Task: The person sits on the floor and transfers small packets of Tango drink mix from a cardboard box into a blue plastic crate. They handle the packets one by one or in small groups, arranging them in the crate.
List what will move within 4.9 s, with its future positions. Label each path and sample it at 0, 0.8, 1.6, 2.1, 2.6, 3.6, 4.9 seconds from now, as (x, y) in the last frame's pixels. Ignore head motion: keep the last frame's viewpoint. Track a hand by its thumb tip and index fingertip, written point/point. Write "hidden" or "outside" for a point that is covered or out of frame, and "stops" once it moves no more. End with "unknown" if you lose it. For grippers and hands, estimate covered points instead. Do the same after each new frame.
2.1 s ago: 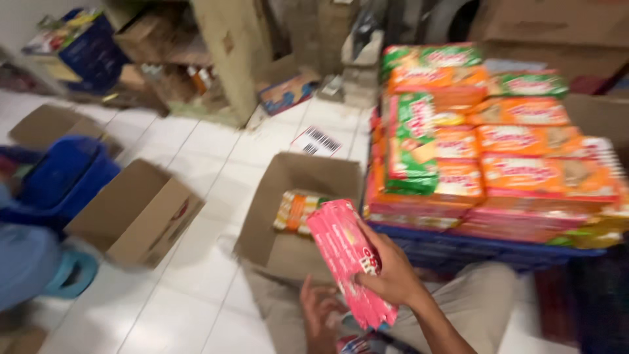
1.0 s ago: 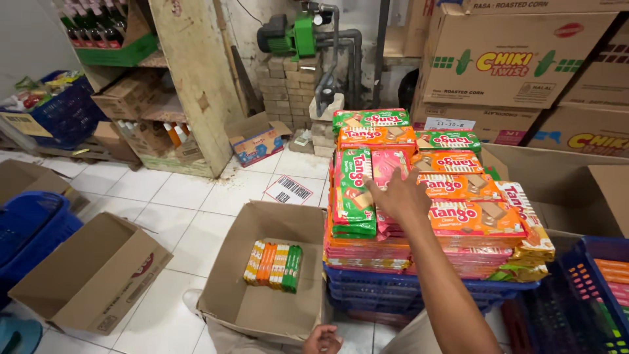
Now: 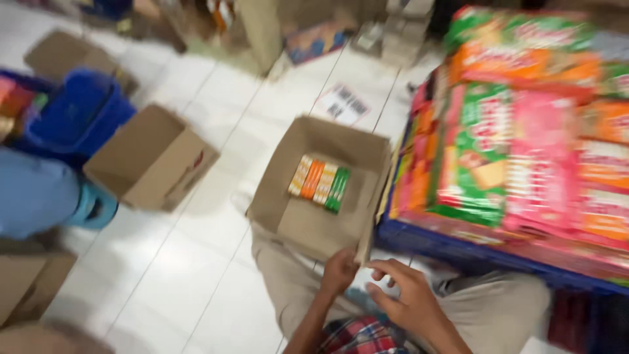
green Tango packet bunch: (337, 189) (337, 189) (340, 177) (323, 195) (362, 274) outside (625, 176)
open brown cardboard box: (319, 189) (331, 200) (330, 196) (323, 179) stops
left hand: (360, 264)/(358, 257) (353, 204)/(341, 185) (350, 190)/(334, 170) (324, 212)/(304, 199) (383, 312)/(340, 265) (438, 286)/(433, 260) (424, 285)/(418, 269)
right hand: (371, 290)/(368, 270) (359, 283)/(359, 266) (359, 279)/(360, 267) (339, 236)/(346, 220) (364, 278)/(370, 228) outside (585, 154)/outside

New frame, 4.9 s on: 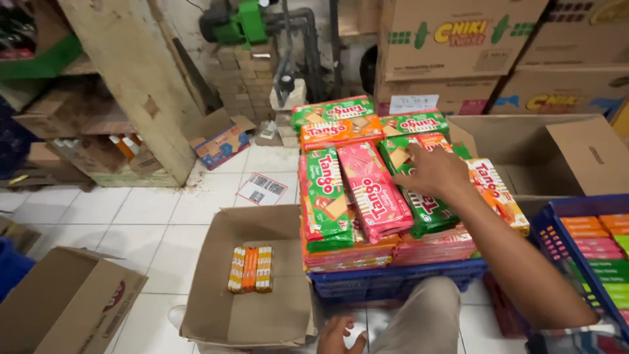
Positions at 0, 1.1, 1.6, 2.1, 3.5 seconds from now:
green Tango packet bunch: (418, 187) (407, 177) hidden hidden hidden
yellow-white Tango packet bunch: (264, 269) (264, 269) (264, 269) (264, 269) (286, 328)
open brown cardboard box: (251, 275) (251, 275) (251, 275) (261, 266) (250, 269)
left hand: (367, 338)/(357, 324) outside/(364, 341) (297, 347)/(290, 338) (281, 300)/(272, 295) outside/(273, 343)
right hand: (393, 181)/(411, 154) (362, 185)/(377, 157) outside/(304, 351) outside/(295, 350) (306, 319)/(288, 322)

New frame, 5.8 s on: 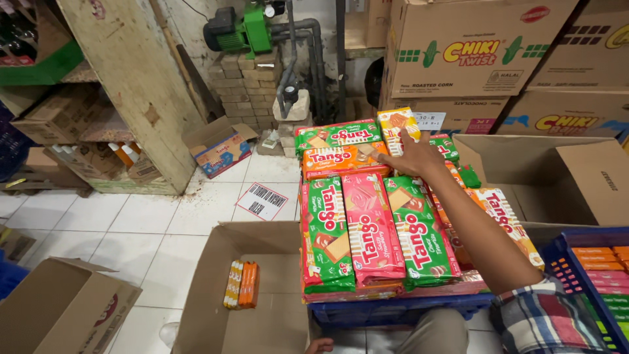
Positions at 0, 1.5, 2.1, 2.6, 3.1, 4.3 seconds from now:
orange Tango packet bunch: (249, 284) (249, 284) (249, 284) (249, 284) (255, 275) outside
open brown cardboard box: (246, 290) (246, 290) (246, 290) (262, 281) (285, 300) (251, 284)
left hand: (330, 348)/(338, 334) outside outside/(312, 353) (261, 308)/(249, 302) (257, 291)/(254, 274) outside/(307, 345)
right hand: (374, 157)/(404, 132) (399, 219)/(412, 187) outside outside outside outside/(337, 332)

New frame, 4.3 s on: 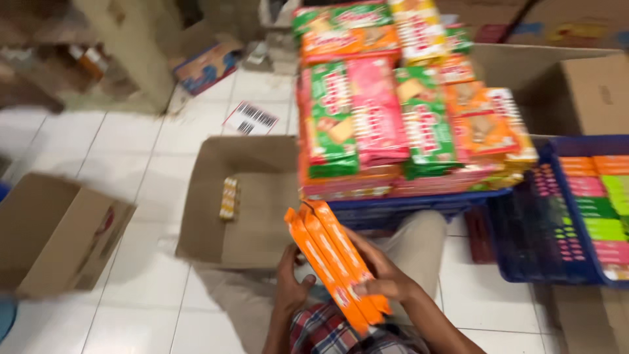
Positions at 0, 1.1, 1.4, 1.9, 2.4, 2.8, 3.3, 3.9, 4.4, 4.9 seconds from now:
orange Tango packet bunch: (337, 265) (524, 99) (520, 101) (512, 110) stops
yellow-white Tango packet bunch: (229, 199) (229, 199) (229, 199) (229, 199) (229, 199) (229, 199) (236, 195) (222, 208) (261, 231) (372, 214)
open brown cardboard box: (241, 202) (241, 202) (241, 202) (241, 202) (241, 202) (266, 200) (273, 206) (249, 195) (235, 200) (235, 200)
left hand: (314, 275)/(307, 247) (376, 270)/(370, 238) (386, 271)/(382, 240) (356, 264)/(356, 250) (265, 257)/(260, 254) (247, 224)/(231, 218) (249, 215)/(233, 202) (227, 228)/(216, 220) (255, 254)/(264, 241) (321, 234)/(316, 223)
right hand: (358, 291)/(339, 230) (492, 123)/(504, 104) (505, 115)/(503, 111) (377, 249)/(375, 255) (308, 281)/(310, 282) (305, 287)/(297, 284) (317, 283)/(317, 278) (277, 247)/(279, 244) (270, 230)/(263, 236) (374, 249)/(385, 175)

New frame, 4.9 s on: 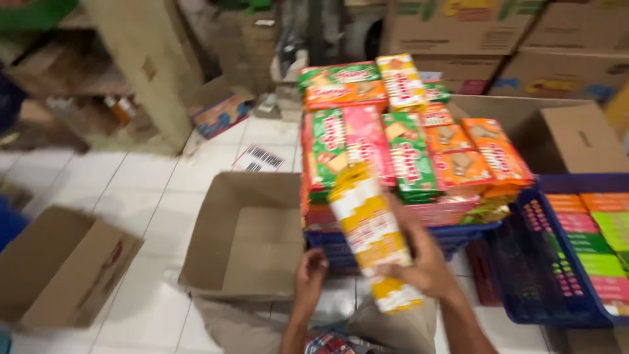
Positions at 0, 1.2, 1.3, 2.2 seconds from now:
yellow-white Tango packet bunch: (374, 238) (441, 147) hidden hidden
open brown cardboard box: (246, 234) (250, 233) (254, 236) (255, 222)
left hand: (326, 265)/(322, 254) (287, 284)/(278, 283) (278, 299)/(260, 305) (257, 294)/(250, 297)
right hand: (377, 272)/(387, 204) (373, 272)/(367, 262) (334, 309)/(321, 296) (292, 298)/(308, 270)

